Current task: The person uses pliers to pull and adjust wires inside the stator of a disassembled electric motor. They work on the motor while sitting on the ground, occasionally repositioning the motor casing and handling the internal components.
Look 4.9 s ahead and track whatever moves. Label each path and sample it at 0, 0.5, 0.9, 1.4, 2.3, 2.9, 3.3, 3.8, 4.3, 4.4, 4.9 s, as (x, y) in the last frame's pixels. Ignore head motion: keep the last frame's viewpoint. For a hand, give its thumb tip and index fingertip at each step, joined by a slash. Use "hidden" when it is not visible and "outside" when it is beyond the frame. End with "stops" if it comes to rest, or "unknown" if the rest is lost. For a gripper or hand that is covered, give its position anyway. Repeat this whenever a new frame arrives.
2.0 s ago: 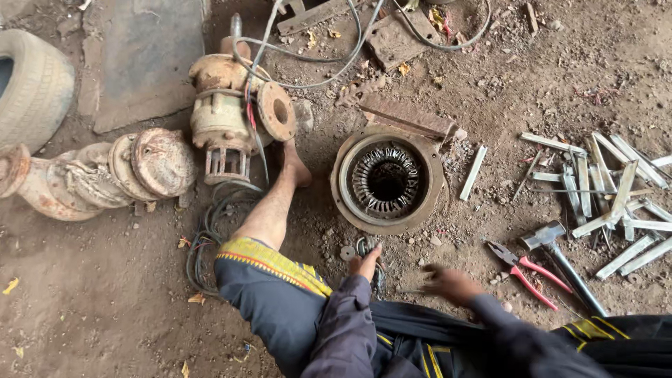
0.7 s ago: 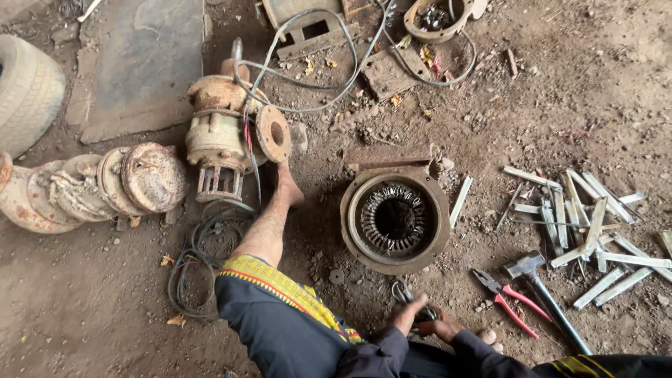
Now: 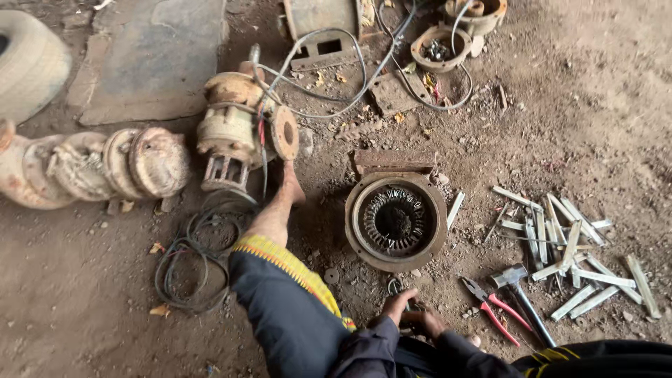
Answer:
rusty motor stator casing: (396, 217) (396, 217) (388, 176) (384, 150) (389, 139) (389, 139) (397, 137) stops
bundle of grey motor lead wires: (407, 301) (418, 293) (402, 249) (391, 157) (344, 112) stops
thin bent wire piece: hidden hidden hidden hidden hidden hidden hidden hidden (355, 194) (370, 205) (458, 235)
left hand: (417, 275)/(417, 285) (345, 187)/(336, 194) (394, 200)/(407, 215) (333, 245)/(350, 242) (309, 299)/(316, 287) (363, 175)/(357, 157) (400, 167)/(404, 129) (403, 164)/(398, 136) (399, 166)/(395, 138) (398, 166)/(393, 138) (396, 145)/(395, 127)
right hand: (395, 304)/(392, 299) (412, 283)/(407, 275) (418, 237)/(404, 238) (411, 137)/(389, 140) (433, 212)/(425, 218) (422, 272)/(423, 269) (419, 276)/(419, 273) (352, 184)/(354, 180) (354, 202)/(356, 203) (363, 218)/(363, 217) (448, 243)/(443, 240)

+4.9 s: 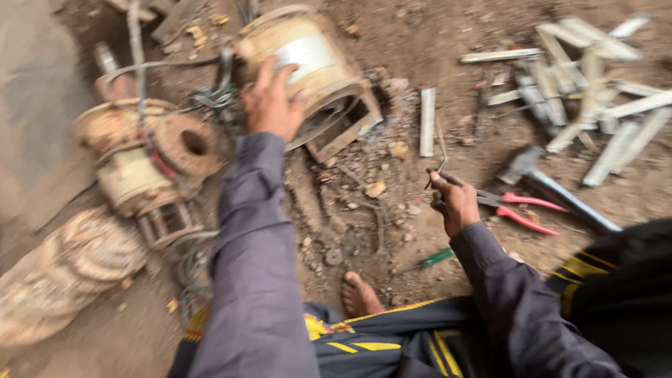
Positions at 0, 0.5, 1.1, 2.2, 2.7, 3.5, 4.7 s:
rusty motor stator casing: (307, 76) (305, 79) (314, 88) (311, 85) (309, 81) (298, 76) (314, 82)
left hand: (310, 92)/(296, 68) (296, 89)/(296, 64) (288, 88)/(298, 55) (298, 93)/(302, 67) (292, 88)/(301, 62) (310, 122)/(278, 104) (269, 155)/(262, 152)
right hand: (433, 169)/(427, 165) (355, 172)/(353, 163) (308, 147)/(314, 151) (341, 109)/(347, 110) (424, 186)/(420, 186) (336, 100)/(348, 82) (409, 121)/(421, 116)

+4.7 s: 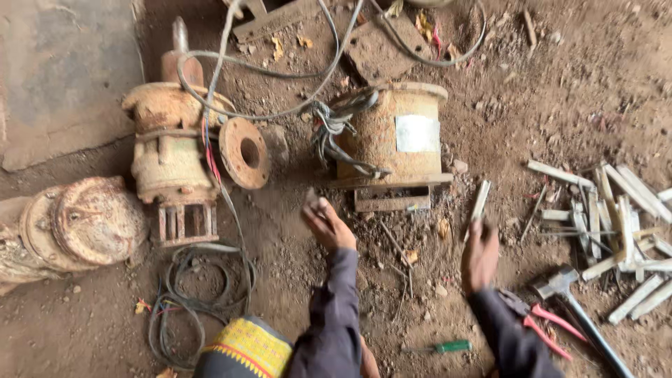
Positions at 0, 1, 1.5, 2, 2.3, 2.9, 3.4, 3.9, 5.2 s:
rusty motor stator casing: (394, 141) (417, 96) (422, 101) (422, 105) (425, 110) (414, 108) (427, 146) (423, 172) (420, 178)
left hand: (326, 194)/(314, 185) (448, 108)/(415, 76) (448, 105)/(413, 69) (447, 92)/(416, 57) (453, 61)/(414, 46) (416, 70)/(383, 80) (430, 136)/(397, 104) (421, 174)/(383, 128) (323, 264)/(311, 236)
right hand: (475, 211)/(479, 205) (463, 74)/(452, 74) (442, 197)/(409, 211) (418, 172)/(404, 177) (428, 183)/(424, 183) (421, 196)/(415, 195) (428, 302)/(434, 283) (472, 311)/(466, 299) (529, 314)/(543, 298)

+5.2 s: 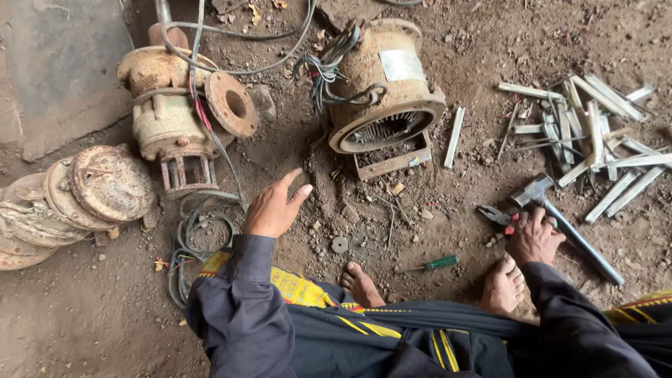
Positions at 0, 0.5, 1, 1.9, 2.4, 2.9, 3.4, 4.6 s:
red-handled pliers: (508, 223) (483, 220) (419, 195) (399, 171) (399, 163) (402, 163) (406, 172) (426, 183)
left hand: (308, 186)/(296, 167) (328, 152)/(318, 128) (394, 98)/(380, 52) (367, 117)/(376, 67) (374, 111)/(375, 58) (372, 111)/(375, 60) (380, 110)/(363, 71) (386, 102)/(370, 88)
right hand: (513, 229)/(525, 212) (471, 223)/(464, 228) (419, 221)/(421, 208) (390, 190)/(404, 162) (386, 182)/(402, 169) (395, 185)/(402, 187) (398, 195)/(406, 184) (427, 197)/(423, 175)

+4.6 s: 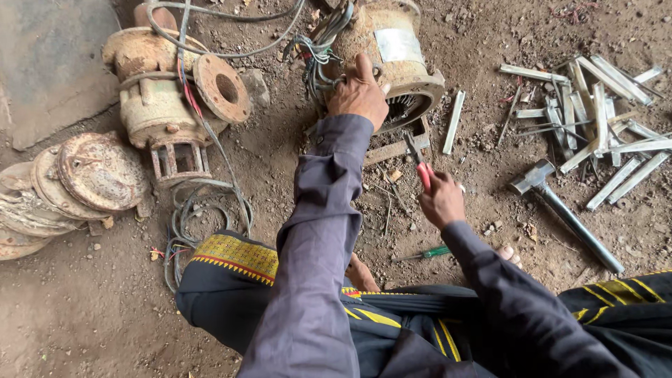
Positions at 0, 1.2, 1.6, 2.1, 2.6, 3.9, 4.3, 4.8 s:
red-handled pliers: (423, 170) (398, 154) (391, 147) (399, 151) (402, 160) (473, 241) (471, 238) (452, 224)
thin winding wire strand: hidden hidden hidden hidden hidden (393, 132) (404, 155) hidden
left hand: (383, 85)/(366, 70) (385, 84)/(367, 67) (376, 88)/(365, 64) (381, 87)/(365, 67) (387, 88)/(368, 70) (399, 138)/(404, 143) (412, 182)/(415, 187) (510, 195)/(489, 184)
right hand: (424, 184)/(421, 161) (392, 172)/(400, 159) (388, 161)/(397, 157) (389, 170)/(391, 171) (395, 182)/(397, 175) (456, 256)/(456, 263) (454, 255)/(455, 260) (445, 241)/(440, 254)

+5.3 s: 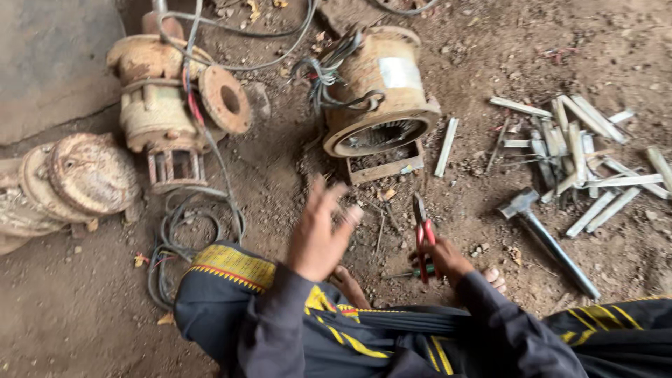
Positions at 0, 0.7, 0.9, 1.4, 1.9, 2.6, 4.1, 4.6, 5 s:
red-handled pliers: (424, 231) (401, 185) (400, 178) (400, 170) (402, 167) (419, 178) (424, 185) (419, 171) (421, 171)
left hand: (354, 214)/(338, 191) (351, 173)/(343, 156) (345, 175)/(338, 159) (340, 179)/(334, 162) (340, 178)/(336, 161) (346, 178)/(342, 161) (351, 182)/(350, 169) stops
right hand: (420, 243)/(414, 245) (398, 203)/(396, 199) (394, 194)/(394, 188) (399, 181)/(391, 186) (405, 177)/(395, 184) (419, 197)/(432, 181) (411, 200)/(436, 175) (415, 179)/(439, 156) (416, 185)/(432, 163)

